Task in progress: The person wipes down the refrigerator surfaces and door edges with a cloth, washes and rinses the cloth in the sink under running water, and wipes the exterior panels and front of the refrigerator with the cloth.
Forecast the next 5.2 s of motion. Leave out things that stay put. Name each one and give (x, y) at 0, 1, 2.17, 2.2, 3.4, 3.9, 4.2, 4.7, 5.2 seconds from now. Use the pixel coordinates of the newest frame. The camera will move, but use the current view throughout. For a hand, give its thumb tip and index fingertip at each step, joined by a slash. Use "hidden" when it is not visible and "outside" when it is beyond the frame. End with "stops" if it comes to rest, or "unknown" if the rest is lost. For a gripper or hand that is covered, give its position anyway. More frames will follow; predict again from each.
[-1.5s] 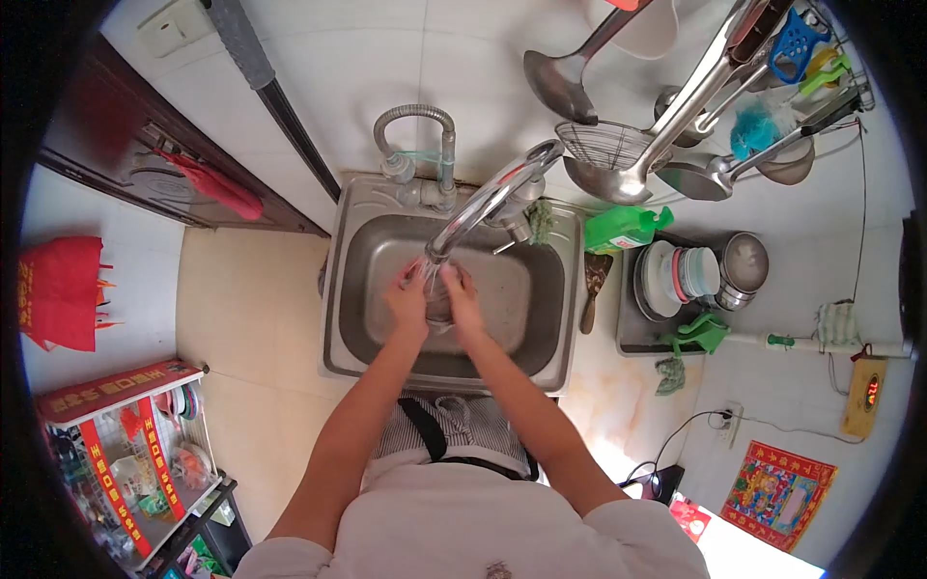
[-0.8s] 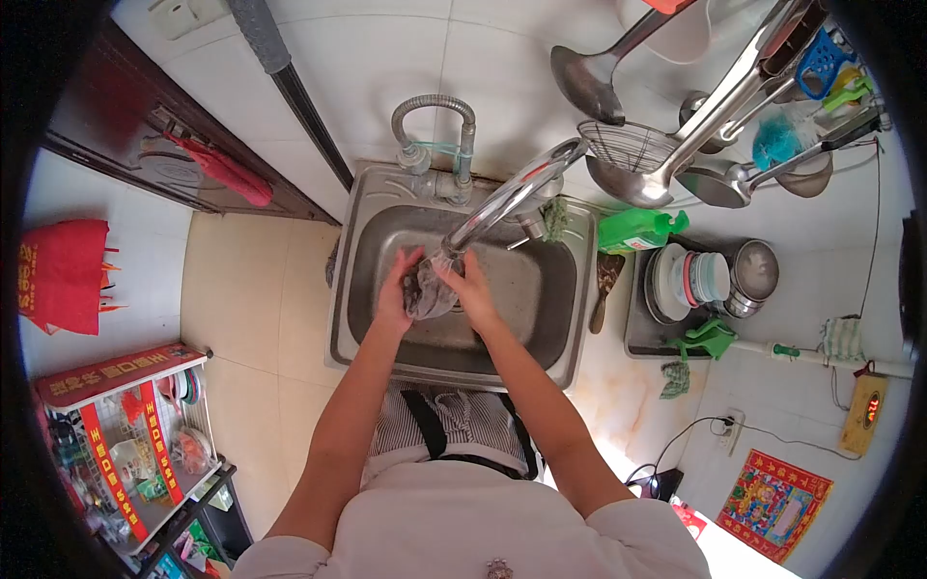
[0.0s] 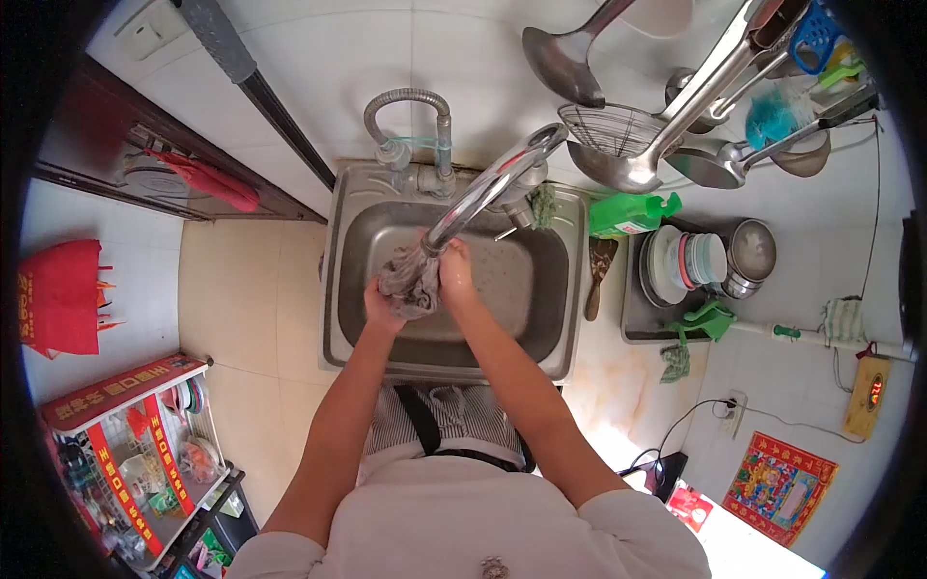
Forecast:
grey patterned cloth: (410, 281) (412, 275) (420, 279) (423, 278) (422, 268) (412, 260) (376, 232) (422, 280) (411, 253)
left hand: (380, 272)/(401, 260) (379, 253)/(408, 253) (384, 250)/(410, 245) (387, 253)/(414, 250) (393, 295)/(376, 263) (409, 252)/(410, 236) (314, 227)/(334, 213) (400, 288)/(383, 271) (422, 252)/(416, 237)
right hand: (426, 238)/(421, 240) (433, 257)/(435, 249) (437, 258)/(441, 254) (437, 261)/(441, 255) (474, 237)/(463, 237) (426, 288)/(459, 256) (457, 263)/(465, 255) (433, 260)/(446, 234) (513, 258)/(509, 251)

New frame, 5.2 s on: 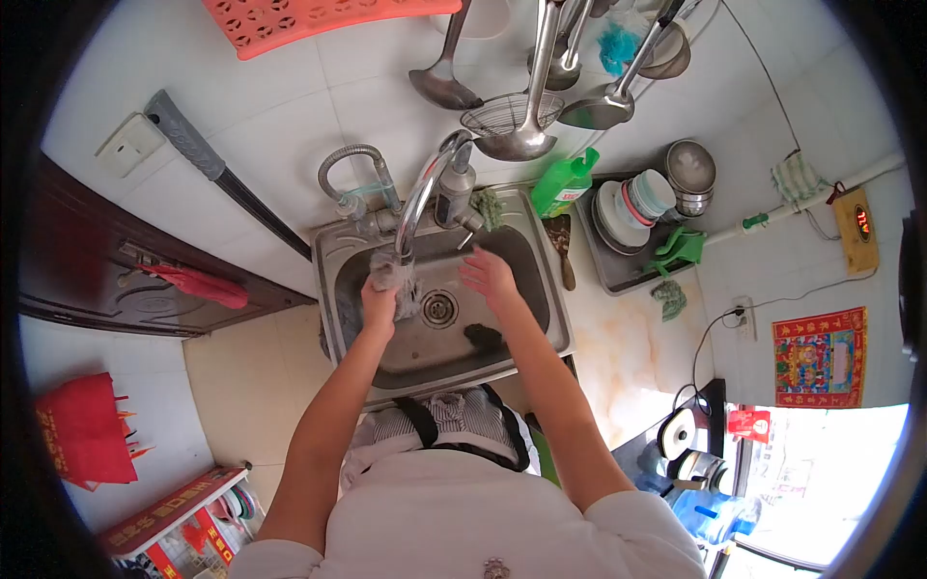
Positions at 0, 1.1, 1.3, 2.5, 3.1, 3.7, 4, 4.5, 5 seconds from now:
grey patterned cloth: (391, 282) (383, 311) (412, 307) (478, 305) (472, 307) (472, 322) (476, 327) (477, 316) (488, 297)
left hand: (400, 277)/(391, 269) (350, 311)/(362, 303) (373, 327)/(381, 331) (491, 312)/(488, 297) (457, 316)/(466, 288) (473, 337)/(470, 290) (456, 319)/(463, 299) (462, 298)/(467, 283) (480, 284)/(476, 258)
right hand: (475, 254)/(472, 252) (420, 306)/(422, 276) (435, 299)/(436, 271) (505, 284)/(469, 258) (486, 324)/(489, 322) (480, 334)/(483, 330) (480, 334)/(477, 341) (498, 329)/(471, 337) (493, 314)/(477, 323)

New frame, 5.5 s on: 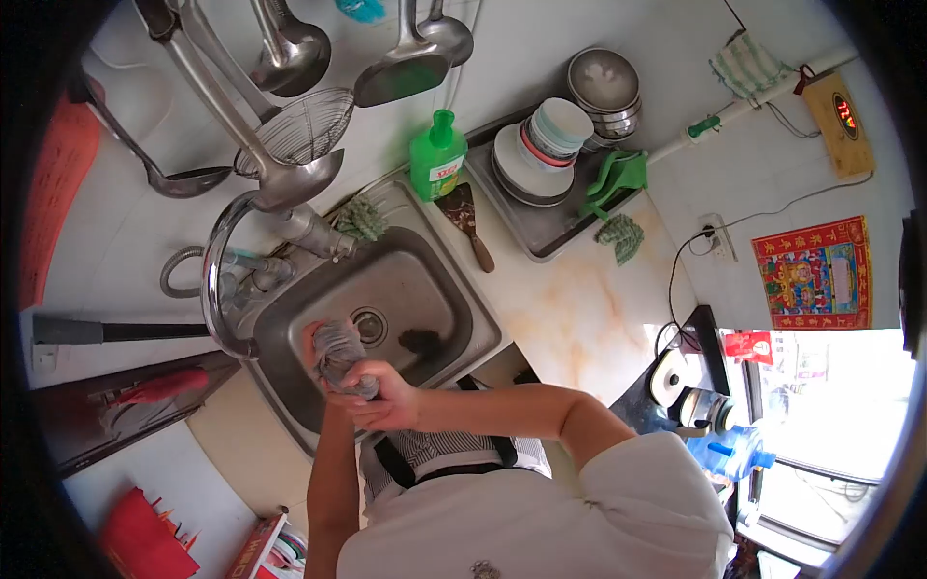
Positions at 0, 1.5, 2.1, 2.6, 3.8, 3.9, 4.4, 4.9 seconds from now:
grey patterned cloth: (342, 358) outside outside outside outside outside outside outside
left hand: (346, 332)/(324, 315) outside outside outside outside outside outside outside
right hand: (351, 380)/(333, 386) outside outside outside outside outside outside outside

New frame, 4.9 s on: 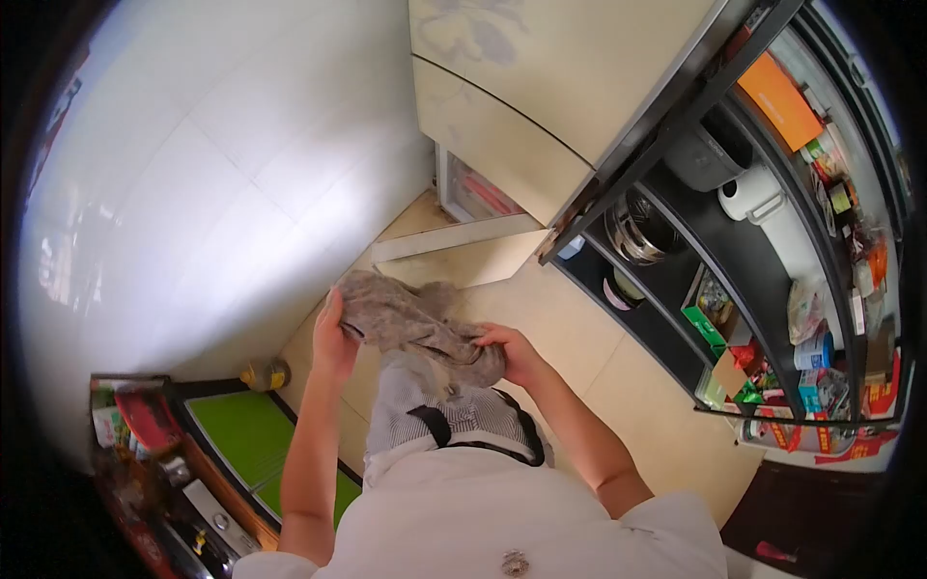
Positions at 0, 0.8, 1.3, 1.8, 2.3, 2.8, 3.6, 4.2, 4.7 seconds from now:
grey patterned cloth: (417, 326) (365, 191) (358, 200) (345, 198) (354, 187) (354, 163) (335, 171) (343, 189) (388, 220)
left hand: (336, 289)/(356, 290) (306, 175)/(301, 199) (311, 152)/(312, 168) (308, 151)/(308, 149) (308, 207)/(313, 201) (302, 137)/(304, 148) (326, 169)/(335, 164) (315, 177)/(326, 169) (359, 226)/(376, 217)
right hand: (480, 340)/(461, 326) (401, 196)/(408, 185) (435, 206)/(431, 216) (414, 239)/(407, 232) (388, 164)/(399, 137) (441, 161)/(450, 171) (372, 166)/(407, 118) (361, 207)/(368, 195) (415, 238)/(407, 217)

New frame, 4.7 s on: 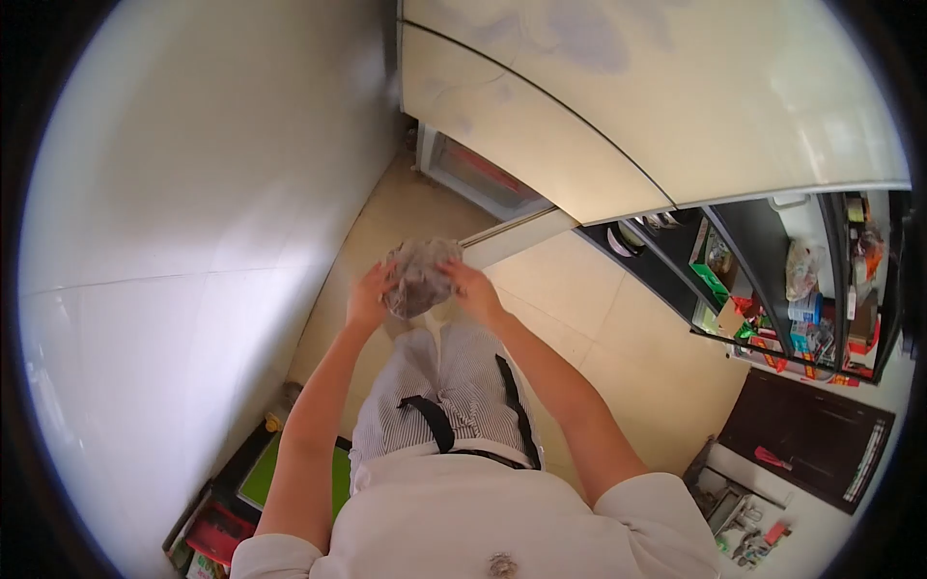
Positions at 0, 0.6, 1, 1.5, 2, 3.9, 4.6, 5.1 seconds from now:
grey patterned cloth: (419, 276) (444, 262) (520, 233) (544, 220) (478, 247) (452, 236) (457, 246) (499, 230)
cream lower refrigerator door: (490, 246) (491, 241) (479, 245) (489, 241) (515, 233) (468, 235) (468, 247) (462, 249)
left hand: (383, 295)/(401, 278) (410, 270)/(391, 261) (416, 273)/(396, 262) (409, 263)/(392, 253) (415, 271)/(396, 261) (381, 265)/(382, 267) (387, 284)/(387, 279) (357, 323)/(361, 320)
right hand: (459, 292)/(442, 268) (425, 286)/(418, 258) (497, 236)/(501, 219) (529, 229)/(521, 207) (471, 269)/(460, 249) (432, 249)/(438, 229) (438, 258)/(437, 242) (491, 235)/(492, 218)

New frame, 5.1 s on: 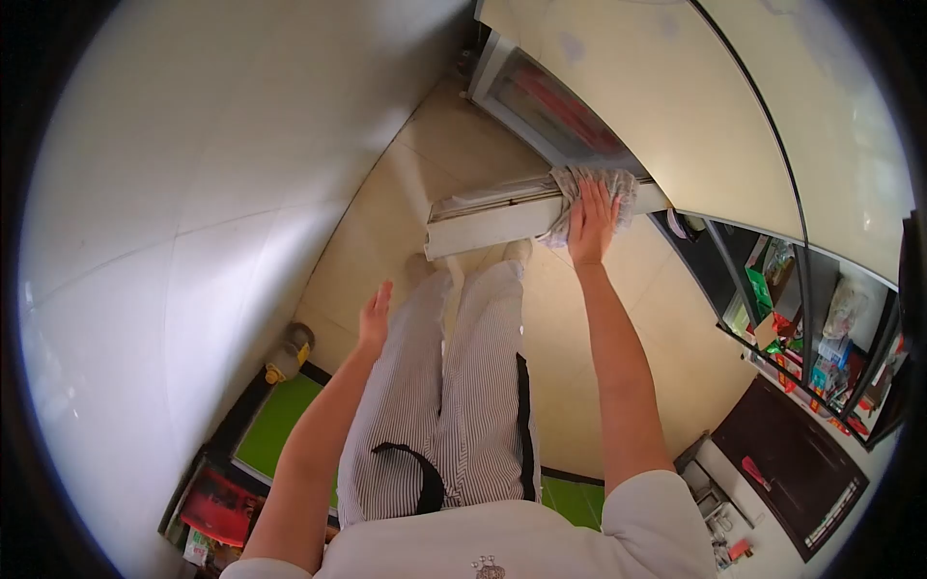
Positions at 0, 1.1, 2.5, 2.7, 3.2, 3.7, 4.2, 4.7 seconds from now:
grey patterned cloth: (589, 200) (432, 223) (542, 220) (451, 249) (489, 241) (577, 207) (469, 240) (426, 237)
cream lower refrigerator door: (536, 214) (525, 200) (533, 222) (543, 220) (547, 219) (538, 222) (554, 210) (534, 213)
left hand: (382, 290)/(386, 282) (396, 238)/(415, 235) (418, 256)/(423, 246) (412, 258)/(425, 249) (419, 260)/(428, 248) (418, 257)/(423, 244) (410, 248)/(421, 235) (402, 249)/(416, 233)
right hand: (578, 203)/(582, 181) (420, 219)/(428, 190) (536, 232)/(559, 206) (451, 271)/(445, 238) (489, 256)/(494, 223) (588, 225)/(600, 197) (493, 253)/(478, 227) (444, 256)/(432, 225)

